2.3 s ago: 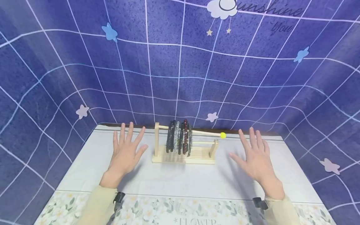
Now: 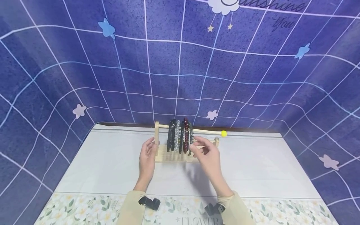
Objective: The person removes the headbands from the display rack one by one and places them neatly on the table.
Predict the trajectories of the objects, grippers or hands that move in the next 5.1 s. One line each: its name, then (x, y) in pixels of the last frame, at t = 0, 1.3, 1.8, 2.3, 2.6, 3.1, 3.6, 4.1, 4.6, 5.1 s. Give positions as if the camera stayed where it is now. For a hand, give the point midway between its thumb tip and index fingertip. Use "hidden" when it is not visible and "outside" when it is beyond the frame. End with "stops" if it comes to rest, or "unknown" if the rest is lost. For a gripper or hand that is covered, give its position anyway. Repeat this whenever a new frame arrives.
black toothed headband: (191, 137) (196, 134) (200, 131) (206, 128) (209, 127) (223, 125) (232, 126) (238, 128) (242, 131) (242, 134)
right hand: (188, 142) (194, 142) (199, 138) (206, 135) (210, 134) (224, 133) (234, 134) (240, 136) (243, 141) (245, 145)

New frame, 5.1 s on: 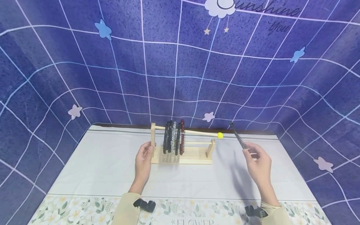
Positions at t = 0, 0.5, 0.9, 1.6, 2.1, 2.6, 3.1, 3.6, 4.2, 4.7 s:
black toothed headband: (238, 136) (237, 141) (237, 144) (229, 148) (227, 152) stops
right hand: (241, 147) (243, 151) (243, 154) (237, 159) (236, 159) (235, 159) (236, 161) (235, 159) (236, 159) (229, 158)

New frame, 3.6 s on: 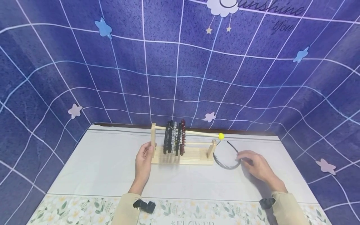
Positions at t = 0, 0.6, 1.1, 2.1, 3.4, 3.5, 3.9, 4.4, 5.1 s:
right hand: (236, 160) (237, 159) (230, 159) (201, 162) (180, 155) stops

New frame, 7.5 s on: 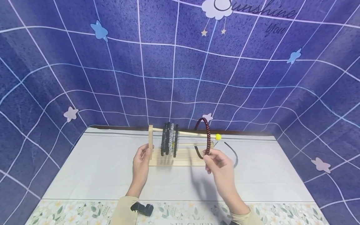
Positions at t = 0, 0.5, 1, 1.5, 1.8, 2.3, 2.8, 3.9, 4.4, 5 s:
dark red toothed headband: (203, 138) (208, 137) (216, 135) (222, 134) (226, 135) (236, 138) (247, 143) (255, 149) (256, 150) (255, 153)
right hand: (200, 154) (205, 153) (212, 152) (218, 152) (222, 152) (232, 154) (241, 158) (256, 163) (260, 165) (262, 166)

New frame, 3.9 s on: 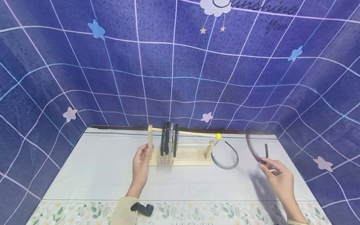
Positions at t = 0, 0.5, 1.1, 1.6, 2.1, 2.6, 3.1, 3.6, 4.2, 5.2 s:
dark red toothed headband: (256, 148) (257, 149) (255, 152) (255, 155) (256, 157) (254, 159) stops
right hand: (257, 162) (261, 164) (263, 166) (264, 168) (265, 169) (265, 169) (263, 167) (263, 168) (263, 163) (253, 157)

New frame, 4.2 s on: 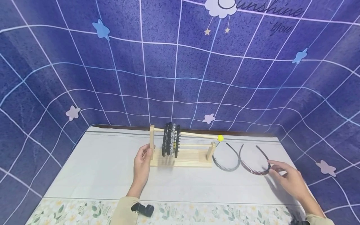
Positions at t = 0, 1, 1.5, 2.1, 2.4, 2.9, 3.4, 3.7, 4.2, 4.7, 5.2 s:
right hand: (265, 166) (255, 159) (243, 161) (221, 164) (211, 164) (201, 162) (189, 158) (185, 156) (177, 147) (175, 145) (174, 146)

